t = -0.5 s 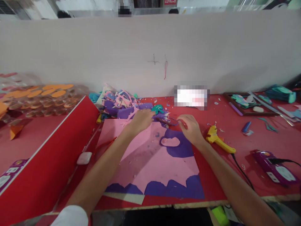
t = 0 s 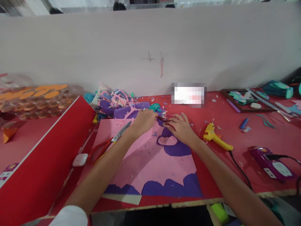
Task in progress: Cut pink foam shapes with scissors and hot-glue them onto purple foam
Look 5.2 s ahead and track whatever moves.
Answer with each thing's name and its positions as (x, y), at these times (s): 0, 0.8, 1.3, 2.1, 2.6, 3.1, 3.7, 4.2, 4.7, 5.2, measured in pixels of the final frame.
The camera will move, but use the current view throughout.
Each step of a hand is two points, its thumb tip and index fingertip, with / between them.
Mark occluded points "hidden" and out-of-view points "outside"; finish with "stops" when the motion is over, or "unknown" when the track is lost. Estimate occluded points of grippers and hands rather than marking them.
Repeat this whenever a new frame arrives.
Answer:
scissors with red and yellow handles: (114, 139) (114, 139) (114, 139) (114, 139) (114, 139) (114, 139) (134, 134) (156, 133) (158, 126) (178, 121)
thin purple foam scraps: (163, 120) (165, 119) (145, 115) (142, 120) stops
left hand: (154, 117)/(155, 119) (155, 122)/(159, 124) (137, 115)/(140, 117) (135, 112)/(137, 116) (132, 118)/(134, 119) unknown
right hand: (167, 125)/(165, 125) (182, 121)/(183, 123) (183, 120)/(182, 122) (178, 122)/(184, 130) (181, 118)/(187, 125) (178, 120)/(183, 128) (159, 144)/(159, 148) (159, 141)/(161, 147) (154, 148)/(154, 145) (159, 140)/(166, 137)

